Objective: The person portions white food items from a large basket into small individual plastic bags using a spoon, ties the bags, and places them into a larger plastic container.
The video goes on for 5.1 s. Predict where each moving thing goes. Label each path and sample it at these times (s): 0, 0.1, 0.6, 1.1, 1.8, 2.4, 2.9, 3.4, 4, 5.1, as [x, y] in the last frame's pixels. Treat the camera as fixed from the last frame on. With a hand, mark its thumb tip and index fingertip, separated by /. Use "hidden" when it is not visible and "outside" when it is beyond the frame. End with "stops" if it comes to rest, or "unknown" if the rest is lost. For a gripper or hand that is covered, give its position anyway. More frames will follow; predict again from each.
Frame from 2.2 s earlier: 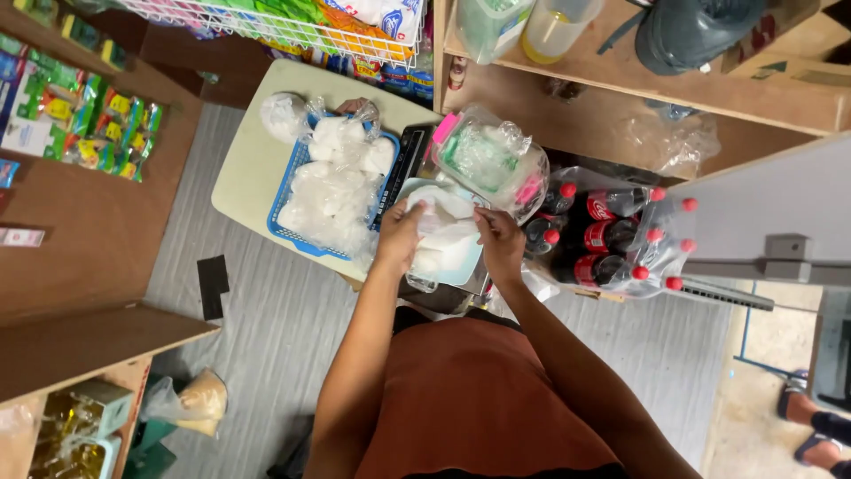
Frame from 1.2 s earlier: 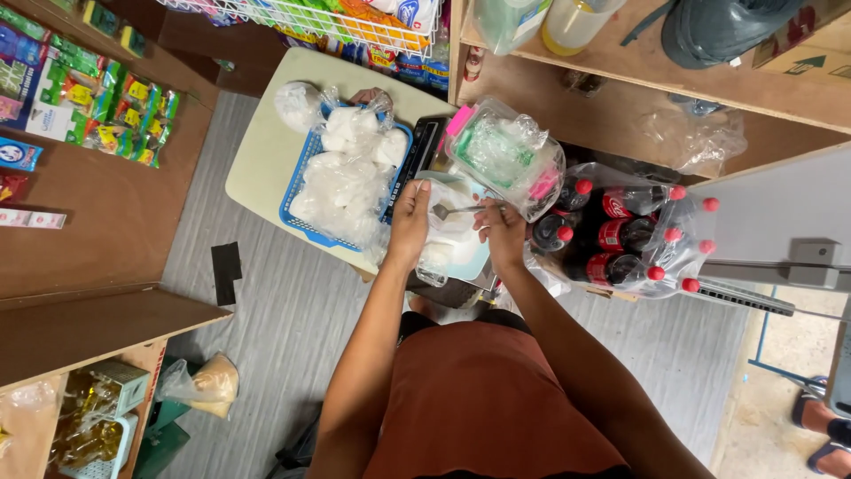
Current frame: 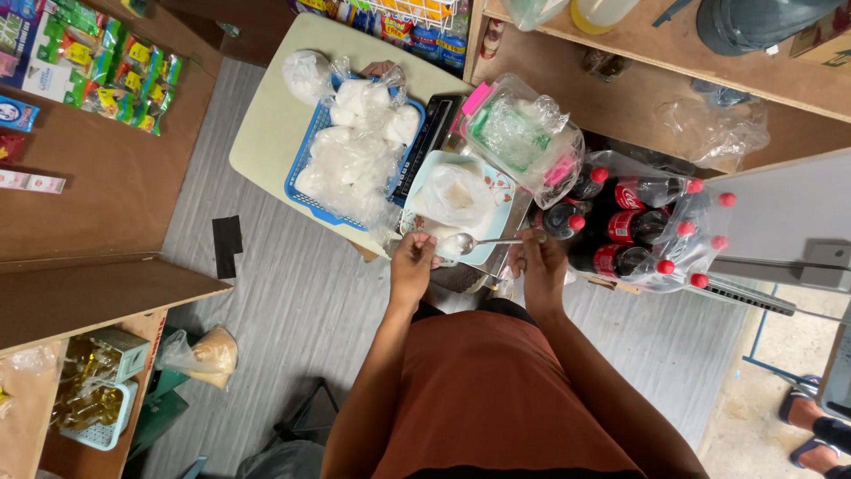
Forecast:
metal spoon: [487, 242] [484, 242] [485, 232] [472, 200] [501, 196] [473, 233] [494, 218] [468, 202] [478, 199] [452, 246]
large open plastic bag of white powder: [455, 197] [455, 197] [455, 197] [455, 205] [460, 198] [460, 198] [460, 198] [456, 202] [459, 206] [485, 194]
left hand: [433, 241]/[432, 242] [433, 239]/[433, 240] [434, 225]/[431, 222] [440, 219]/[439, 219] [436, 238]/[429, 233] [432, 230]/[433, 229] [436, 223]/[433, 222] [440, 220]/[437, 233] [439, 226]/[441, 231] [427, 237]/[426, 232]
right hand: [528, 233]/[516, 237] [518, 236]/[507, 239] [515, 239]/[508, 236] [477, 200]/[475, 193] [541, 191]/[530, 194] [497, 230]/[489, 227] [524, 225]/[517, 221] [474, 208]/[470, 201] [496, 190]/[492, 191] [466, 252]/[458, 244]

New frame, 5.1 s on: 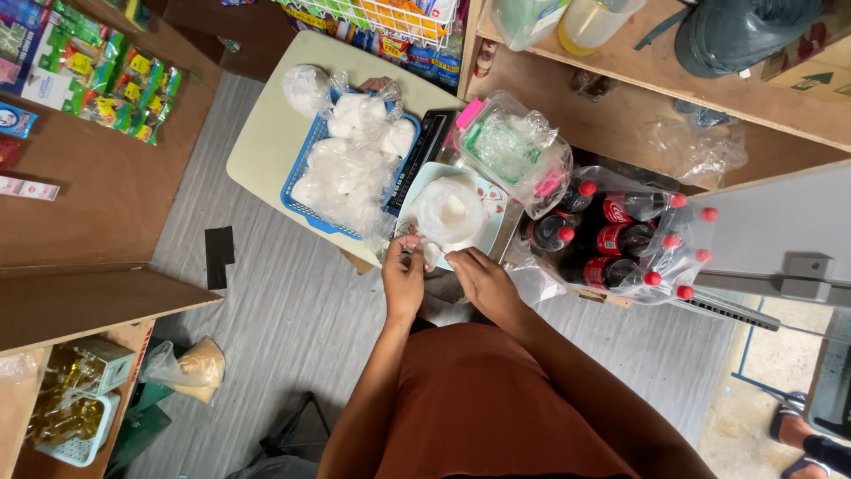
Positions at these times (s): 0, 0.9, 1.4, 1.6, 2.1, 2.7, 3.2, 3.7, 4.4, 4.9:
metal spoon: [444, 257] [484, 217] hidden hidden hidden hidden [489, 220] [465, 220] [469, 213] [493, 218]
small clear plastic bag: [427, 253] [424, 243] [457, 220] [463, 224] [471, 221] [456, 240] [438, 248] stops
left hand: [420, 247]/[419, 241] [411, 234]/[411, 230] [412, 189]/[415, 185] [416, 189]/[417, 183] [416, 188]/[417, 182] [445, 229]/[445, 224] [437, 240]/[435, 237] [444, 232]/[433, 225] [430, 224]/[432, 239] [434, 243]/[431, 234]
right hand: [458, 263]/[451, 255] [479, 259]/[482, 240] [485, 221]/[459, 203] [482, 224]/[467, 209] [483, 234]/[475, 204] [462, 235]/[458, 231] [505, 231]/[503, 228] [468, 226]/[463, 216] [479, 216]/[476, 208] [524, 221]/[515, 216]

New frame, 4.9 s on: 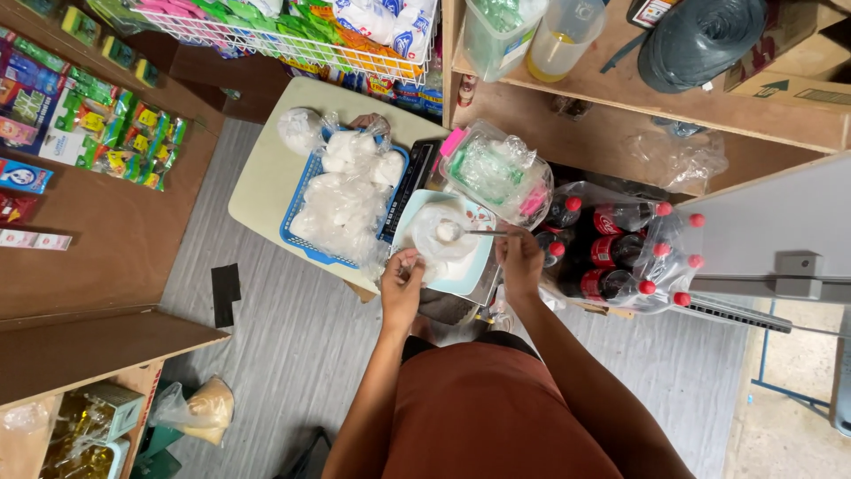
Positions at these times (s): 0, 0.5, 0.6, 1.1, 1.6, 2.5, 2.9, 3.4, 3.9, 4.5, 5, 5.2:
metal spoon: [479, 233] [467, 262] [453, 268] [450, 271] [468, 236] [492, 226] [454, 261] [465, 256] [468, 239] hidden hidden hidden
small clear plastic bag: [424, 267] [427, 270] [426, 271] [425, 272] [426, 270] [428, 267] [427, 268] [427, 269] [424, 268] [421, 267] [419, 231] [390, 209]
left hand: [423, 261]/[420, 253] [416, 263]/[416, 260] [415, 262]/[416, 259] [413, 260]/[414, 259] [416, 262]/[417, 261] [419, 258]/[419, 259] [417, 256]/[418, 256] [415, 257]/[415, 257] [413, 259]/[413, 258] [414, 264]/[410, 248] [404, 223]/[397, 201] [368, 188]/[359, 165]
right hand: [509, 234]/[500, 230] [501, 258]/[489, 259] [478, 267]/[469, 264] [474, 287]/[469, 277] [490, 240]/[485, 234] [531, 228]/[518, 230] [475, 259]/[470, 252] [493, 258]/[487, 254] [477, 245]/[479, 235] [434, 260]/[430, 260] [412, 251]/[410, 208] [392, 220]/[391, 219]

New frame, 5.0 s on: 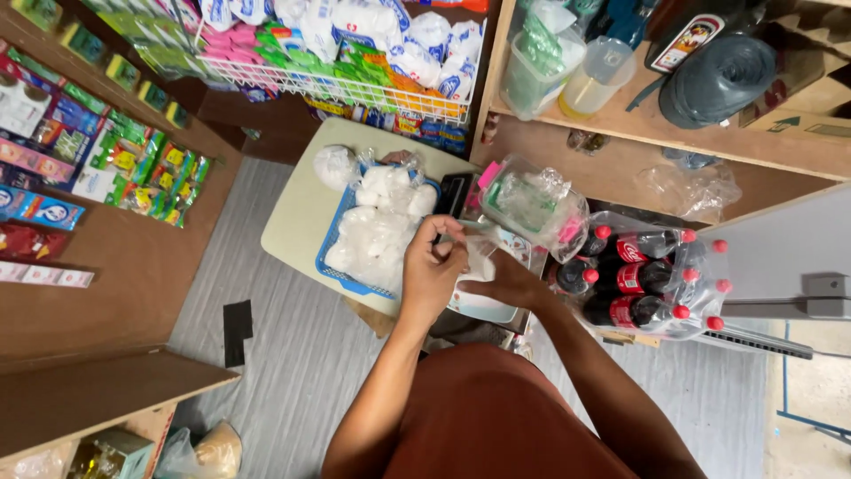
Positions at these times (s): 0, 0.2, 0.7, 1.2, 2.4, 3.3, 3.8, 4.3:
small clear plastic bag: [475, 258] [446, 238] [422, 228] [419, 251] hidden hidden hidden hidden
small clear plastic bag: hidden hidden hidden hidden hidden [541, 223] [525, 241] [524, 247]
left hand: [463, 250]/[459, 231] [434, 218]/[427, 197] [425, 237]/[426, 212] [428, 271]/[414, 238] [442, 214]/[442, 223] [524, 219]/[523, 216] [506, 239]/[505, 230] [501, 228]/[505, 227]
right hand: [465, 278]/[463, 237] [443, 248]/[440, 248] [436, 217]/[428, 212] [426, 257]/[418, 240] [522, 266]/[522, 253] [550, 237]/[558, 216] [542, 240]/[538, 235] [554, 234]/[542, 218]

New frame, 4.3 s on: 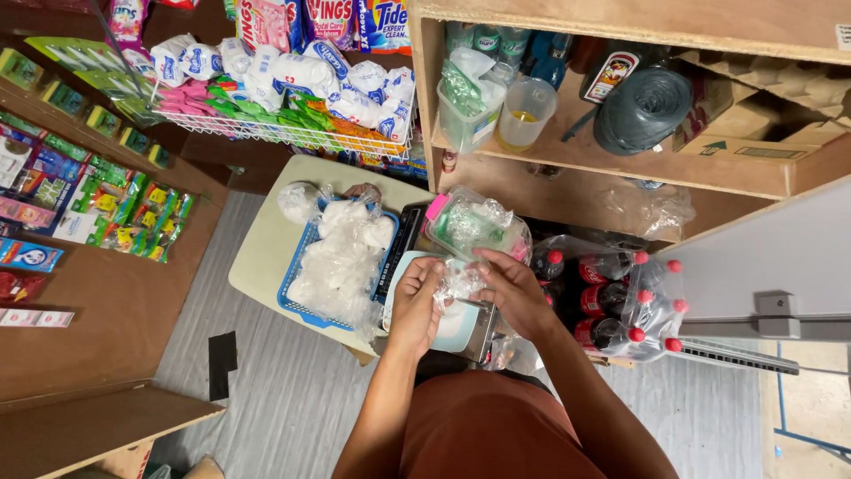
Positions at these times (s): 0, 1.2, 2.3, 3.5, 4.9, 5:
small clear plastic bag: [459, 282] [466, 279] [478, 271] [469, 271] [447, 268] [414, 242]
left hand: [433, 265]/[438, 264] [454, 276]/[458, 270] [464, 277]/[466, 249] [471, 279]/[459, 260] [423, 264]/[420, 254] [400, 259]/[402, 254]
right hand: [487, 267]/[477, 252] [475, 297]/[472, 289] [500, 267]/[503, 247] [486, 274]/[488, 264] [468, 287]/[477, 268] [474, 289]/[482, 272]

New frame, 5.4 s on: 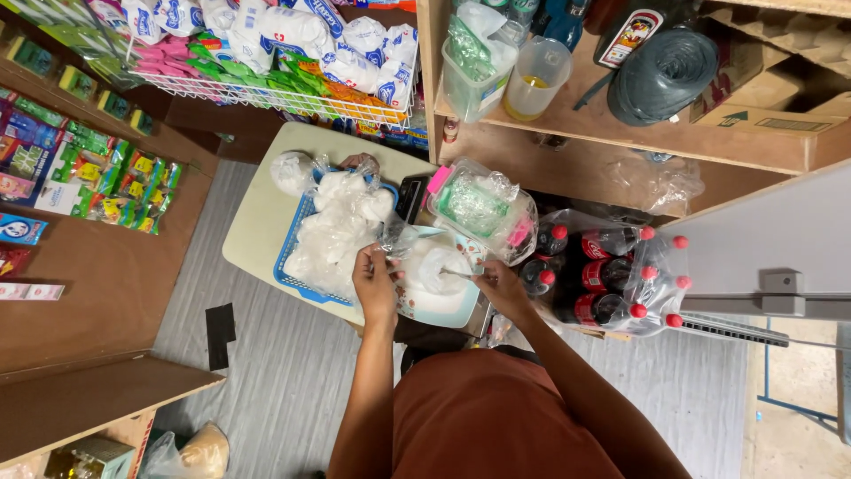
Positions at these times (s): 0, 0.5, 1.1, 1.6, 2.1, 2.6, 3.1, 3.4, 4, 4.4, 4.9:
metal spoon: [460, 274] [456, 273] [448, 263] [442, 252] [450, 248] [456, 256] [472, 263] [485, 263] [474, 251] [470, 241] [447, 251]
small clear plastic bag: [395, 242] [390, 255] [390, 267] [393, 261] [389, 267] [389, 271] [382, 251] [388, 248] [419, 253] [432, 251] [427, 254]
left hand: [380, 248]/[386, 248] [383, 255]/[377, 256] [413, 271]/[408, 261] [420, 258]/[418, 251] [412, 264]/[408, 257] [412, 271]/[408, 268] [388, 262]/[378, 244] [385, 250]/[378, 237] [406, 233]/[405, 238] [421, 237]/[420, 236] [409, 230]/[410, 230]
right hand: [474, 278]/[483, 265] [446, 274]/[447, 267] [441, 263]/[442, 255] [450, 256]/[447, 250] [457, 249]/[456, 242] [467, 250]/[464, 249] [502, 257]/[494, 256] [520, 259]/[512, 257] [513, 249]/[504, 248] [497, 241]/[493, 239] [470, 265]/[467, 256]

